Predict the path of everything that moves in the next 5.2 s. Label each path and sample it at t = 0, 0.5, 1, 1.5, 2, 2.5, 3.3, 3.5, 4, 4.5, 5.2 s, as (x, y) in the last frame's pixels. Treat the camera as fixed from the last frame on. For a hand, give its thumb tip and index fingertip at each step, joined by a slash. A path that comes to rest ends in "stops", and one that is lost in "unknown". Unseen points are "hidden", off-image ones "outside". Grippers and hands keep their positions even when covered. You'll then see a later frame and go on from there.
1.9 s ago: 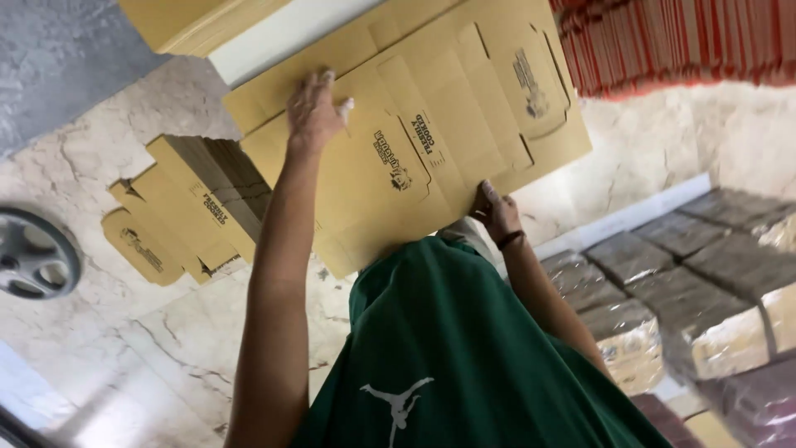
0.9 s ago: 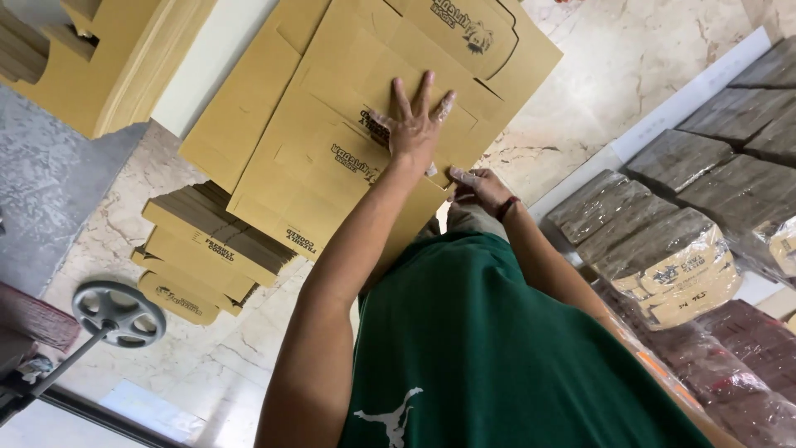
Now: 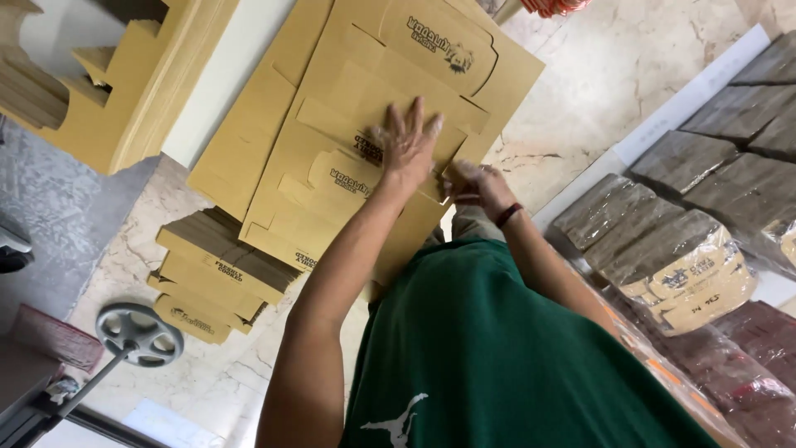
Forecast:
bunch of printed die-cut brown cardboard sheets: (377, 147) (375, 145) (376, 146) (379, 150) (374, 148) (376, 153) (365, 213) (368, 208) stops
left hand: (417, 161)/(443, 113) (433, 125)/(433, 91) (441, 121)/(434, 52) (436, 119)/(436, 50) (413, 111)/(435, 62) (280, 194)/(255, 182) (294, 243)/(271, 218) (360, 276)/(347, 238) (358, 290)/(367, 278) (357, 283)/(366, 277) (358, 282)/(360, 277)
right hand: (453, 165)/(454, 178) (467, 129)/(455, 141) (462, 125)/(454, 129) (459, 123)/(459, 133) (465, 130)/(461, 143) (394, 257)/(401, 253) (394, 304)/(396, 299) (408, 291)/(414, 295) (402, 295)/(409, 294) (396, 309)/(409, 315) (397, 302)/(408, 304)

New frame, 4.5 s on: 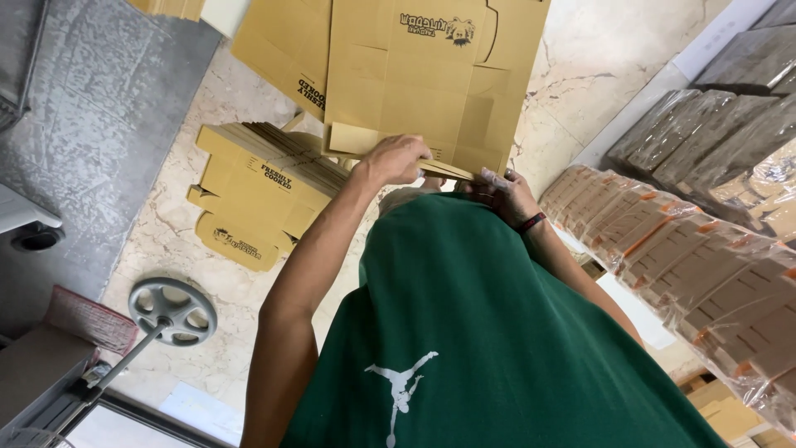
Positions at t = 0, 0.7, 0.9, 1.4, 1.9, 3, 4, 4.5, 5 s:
bunch of printed die-cut brown cardboard sheets: (433, 50) (433, 55) (432, 52) (431, 52) (429, 53) (432, 50) (427, 42) (424, 41) (431, 15)
left hand: (419, 171)/(428, 165) (418, 174)/(419, 168) (415, 172)/(414, 170) (415, 165)/(420, 166) (416, 164)/(424, 166) (398, 141)/(418, 129) (444, 140)/(472, 87) (430, 126)/(472, 85) (461, 133)/(465, 71)
right hand: (480, 167)/(494, 178) (475, 173)/(486, 176) (475, 173)/(485, 175) (476, 166)/(490, 174) (458, 184)/(469, 170) (445, 189)/(446, 184) (478, 161)/(468, 176) (477, 158)/(479, 171) (498, 122)/(496, 140)

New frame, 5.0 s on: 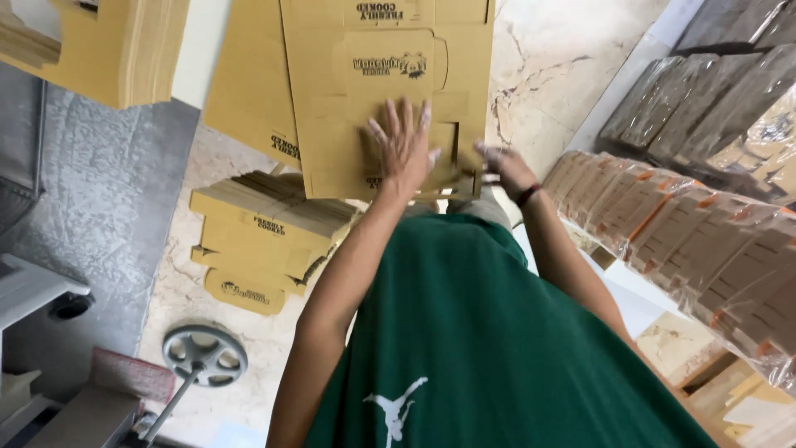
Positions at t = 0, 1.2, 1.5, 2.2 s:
left hand: (438, 158)/(430, 101) (435, 105)/(425, 31) (430, 105)/(426, 29) (445, 155)/(427, 79)
right hand: (469, 146)/(472, 160) (459, 118)/(490, 132) (462, 111)/(481, 126) (460, 143)/(480, 148)

